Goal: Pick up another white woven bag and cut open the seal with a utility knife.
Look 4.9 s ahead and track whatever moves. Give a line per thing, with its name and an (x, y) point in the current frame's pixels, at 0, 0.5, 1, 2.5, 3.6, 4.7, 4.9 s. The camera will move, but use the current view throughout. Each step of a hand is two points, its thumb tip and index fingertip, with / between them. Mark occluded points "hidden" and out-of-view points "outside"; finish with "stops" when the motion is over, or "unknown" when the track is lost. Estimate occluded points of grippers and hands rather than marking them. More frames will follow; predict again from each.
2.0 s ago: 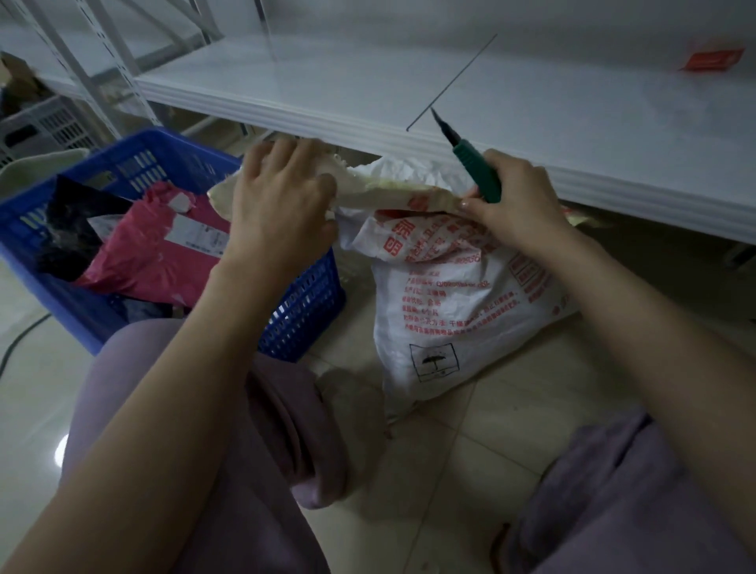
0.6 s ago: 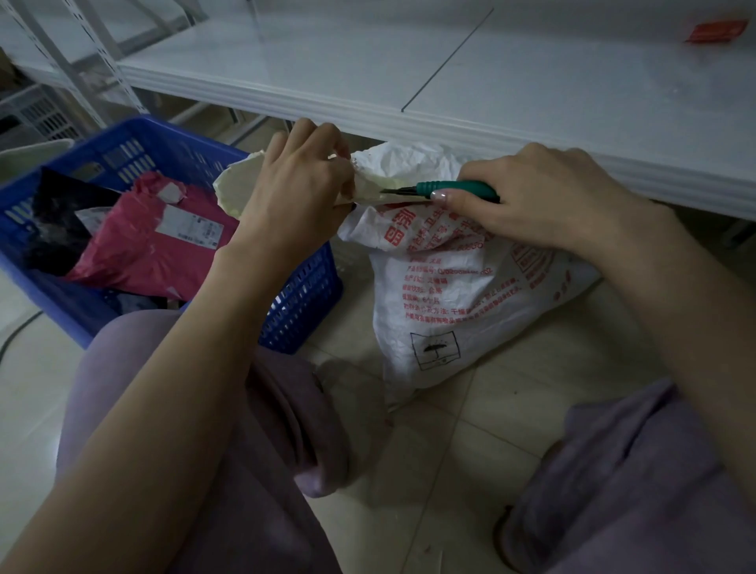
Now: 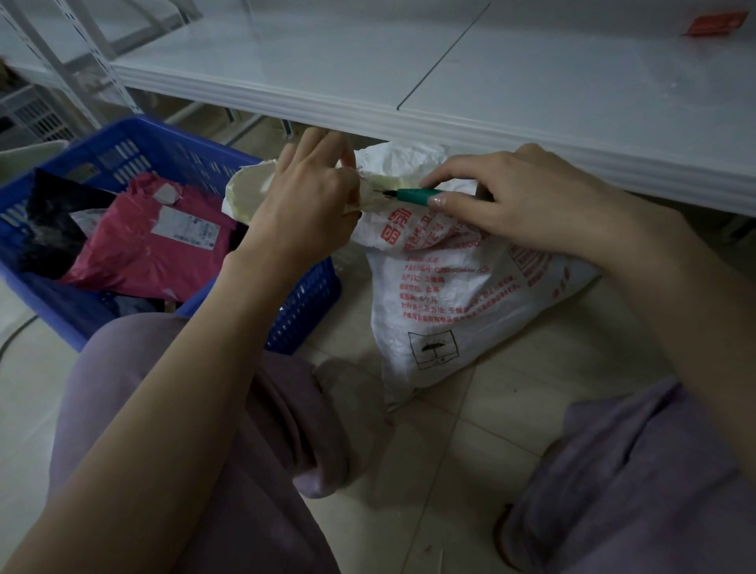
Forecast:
green utility knife: (435, 198) (451, 202) (488, 164) (476, 105) (467, 66) (512, 205) (510, 200)
white woven bag with yellow taped edge: (369, 180) (374, 191) (364, 168) (392, 171) (380, 177) (415, 174) (420, 171)
left hand: (349, 206)/(345, 197) (349, 199)/(345, 193) (327, 195)/(318, 184) (380, 193)/(383, 183) (355, 223)/(363, 207) (404, 198)/(394, 190) (400, 192)/(394, 189)
right hand: (430, 192)/(414, 184) (456, 197)/(449, 210) (474, 185)/(476, 183) (477, 154)/(490, 115) (430, 133)/(446, 102) (511, 215)/(506, 211) (511, 202)/(512, 201)

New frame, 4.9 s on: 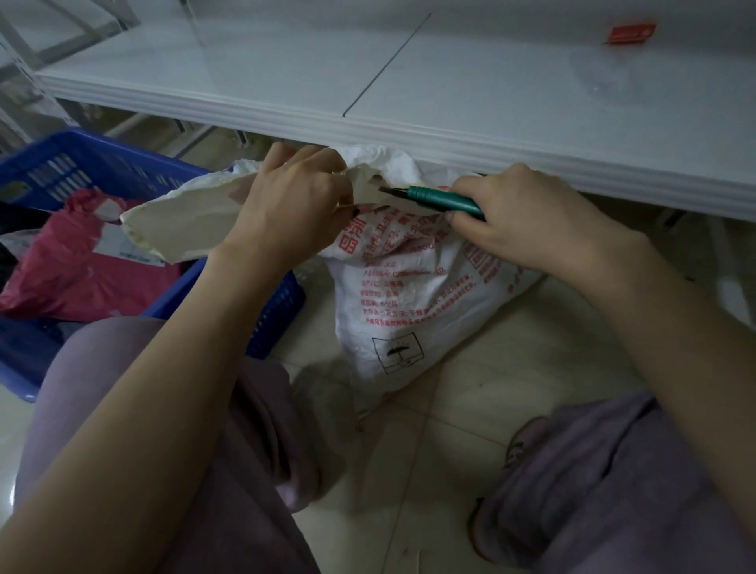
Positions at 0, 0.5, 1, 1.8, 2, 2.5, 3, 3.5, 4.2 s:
green utility knife: (449, 202) (417, 217) (429, 218) (461, 230) (454, 219) (420, 220) (448, 227) (425, 217) (436, 218)
white woven bag with yellow taped edge: (361, 178) (345, 180) (344, 177) (347, 180) (347, 179) (356, 183) stops
left hand: (344, 199)/(339, 196) (324, 184)/(325, 183) (329, 188)/(318, 184) (326, 200)/(340, 168) (341, 200)/(340, 184) (348, 213)/(345, 208) (339, 205)/(333, 198) (343, 214)/(333, 204) (331, 215)/(330, 207)
right hand: (449, 205)/(452, 203) (425, 217)/(425, 207) (438, 218)/(437, 201) (452, 237)/(444, 213) (451, 221)/(438, 185) (431, 218)/(419, 191) (452, 224)/(436, 190) (430, 216)/(418, 188) (442, 216)/(429, 185)

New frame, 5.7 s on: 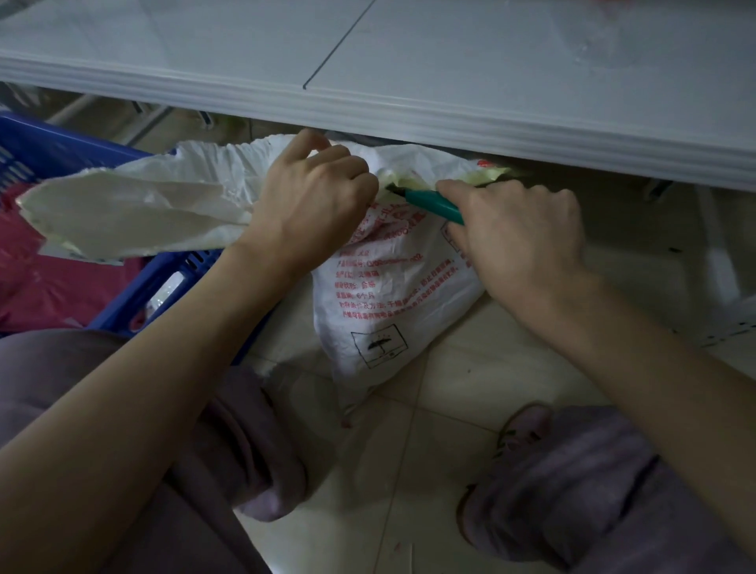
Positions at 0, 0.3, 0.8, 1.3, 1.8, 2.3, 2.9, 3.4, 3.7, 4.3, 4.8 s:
green utility knife: (439, 206) (451, 210) (433, 207) (449, 210) (469, 133) (427, 9) (445, 52) (430, 104) (429, 109) (410, 208) (385, 213)
white woven bag with yellow taped edge: (254, 175) (218, 168) (221, 179) (226, 173) (185, 174) (281, 116) (284, 128) (294, 141) (304, 156) (141, 192) (140, 191)
left hand: (348, 188)/(345, 210) (332, 171)/(325, 182) (333, 180)/(327, 193) (337, 184)/(334, 190) (296, 166)/(297, 168) (248, 145)/(258, 119) (243, 126)/(252, 111) (280, 155)/(275, 147) (302, 183)/(284, 174) (303, 196)/(293, 183) (304, 182)/(297, 168)
right hand: (456, 199)/(442, 171) (451, 210)/(445, 177) (436, 203)/(427, 166) (445, 213)/(436, 176) (426, 184)/(455, 174) (388, 97)/(407, 76) (386, 157)/(423, 120) (424, 159)/(426, 138) (421, 159)/(429, 145) (406, 236)/(419, 234) (378, 227)/(413, 249)

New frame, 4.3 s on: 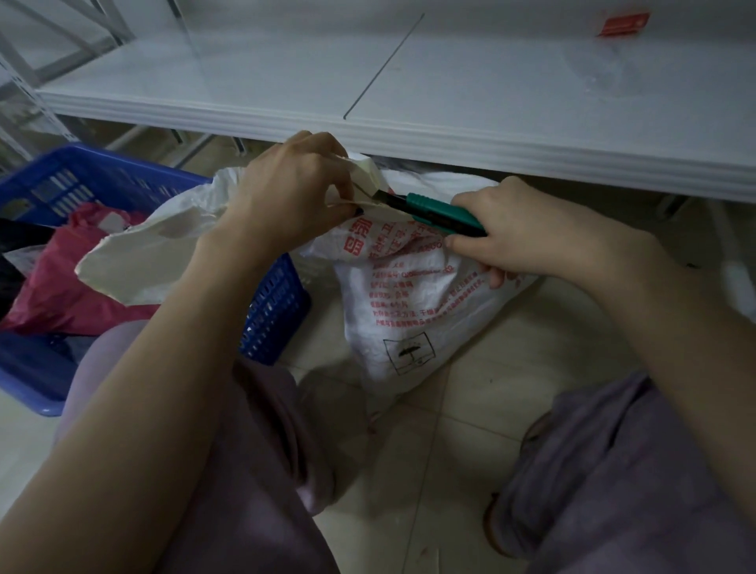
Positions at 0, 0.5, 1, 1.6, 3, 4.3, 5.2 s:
green utility knife: (446, 214) (426, 218) (423, 242) (433, 276) (453, 302) (471, 287) (468, 286)
white woven bag with yellow taped edge: (224, 201) (223, 200) (231, 210) (337, 185) (335, 204) (330, 204) (330, 196)
left hand: (354, 205)/(345, 195) (354, 193)/(348, 183) (360, 210)/(336, 209) (350, 221)/(330, 233) (369, 244)/(357, 260) (373, 241)/(362, 257) (362, 234)/(350, 238)
right hand: (444, 237)/(454, 237) (421, 229)/(449, 250) (421, 245)/(446, 232) (401, 286)/(430, 303) (434, 313)/(453, 322) (450, 298)/(477, 314) (448, 297)/(468, 310)

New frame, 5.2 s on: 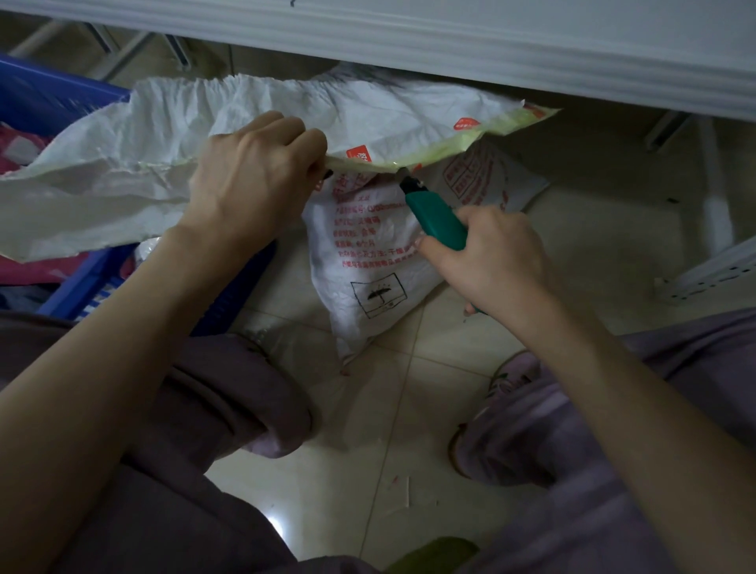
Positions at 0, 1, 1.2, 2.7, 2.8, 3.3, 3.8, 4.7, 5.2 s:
green utility knife: (438, 220) (451, 214) (453, 214) (449, 192) (450, 194) (440, 189) (450, 186) (449, 193) (532, 185)
white woven bag with yellow taped edge: (266, 104) (257, 113) (256, 113) (269, 124) (265, 123) (260, 123) (263, 122) (275, 125) (232, 112)
left hand: (312, 156)/(298, 162) (309, 161)/(297, 177) (315, 161)/(301, 181) (360, 151)/(360, 156) (358, 149)/(357, 155) (355, 150)/(352, 155) (373, 151)/(375, 153) (384, 157)/(366, 176) (312, 148)/(314, 158)
right hand: (415, 233)/(438, 249) (429, 223)/(453, 245) (429, 224)/(453, 243) (430, 206)/(450, 229) (430, 209)/(451, 232) (419, 206)/(445, 226) (429, 200)/(454, 225) (436, 207)/(458, 229) (513, 189)/(525, 207)

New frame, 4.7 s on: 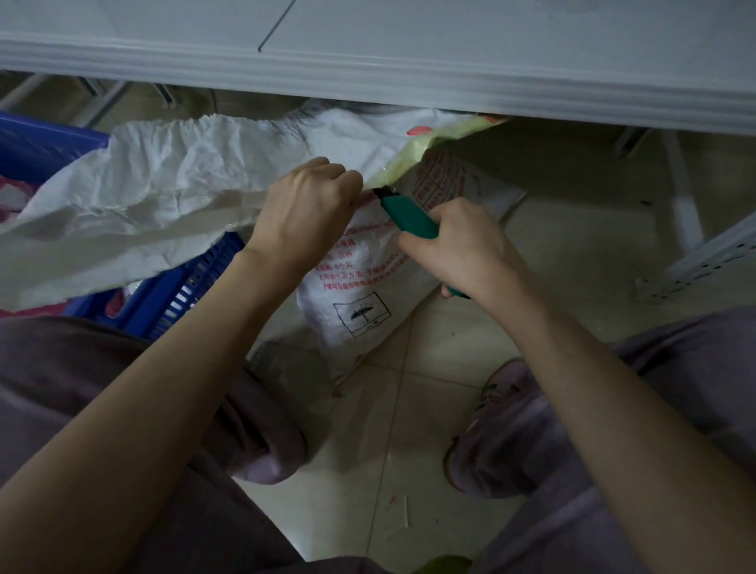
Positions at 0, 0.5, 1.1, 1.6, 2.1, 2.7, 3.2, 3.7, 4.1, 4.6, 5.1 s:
green utility knife: (412, 219) (489, 206) (430, 150) (418, 117) (458, 137) (451, 161) (418, 222) (416, 215) (422, 216) (422, 270) (437, 227)
white woven bag with yellow taped edge: (242, 168) (202, 158) (192, 166) (167, 168) (217, 172) (220, 174) (229, 180) (231, 181) (235, 181) (244, 185) (247, 193)
left hand: (348, 189)/(334, 207) (282, 185)/(284, 193) (289, 175)/(302, 168) (300, 173)/(303, 159) (334, 198)/(335, 204) (328, 200)/(329, 202) (341, 203)/(340, 206) (339, 211)/(341, 213) (345, 218)/(353, 219) (352, 225)/(360, 225) (348, 229)/(357, 235)
right hand: (401, 232)/(425, 252) (471, 211)/(486, 227) (382, 170)/(409, 177) (366, 146)/(386, 139) (410, 141)/(413, 148) (426, 174)/(440, 185) (391, 228)/(438, 252) (391, 222)/(439, 247) (402, 222)/(455, 247) (390, 225)/(422, 244) (422, 223)/(443, 236)

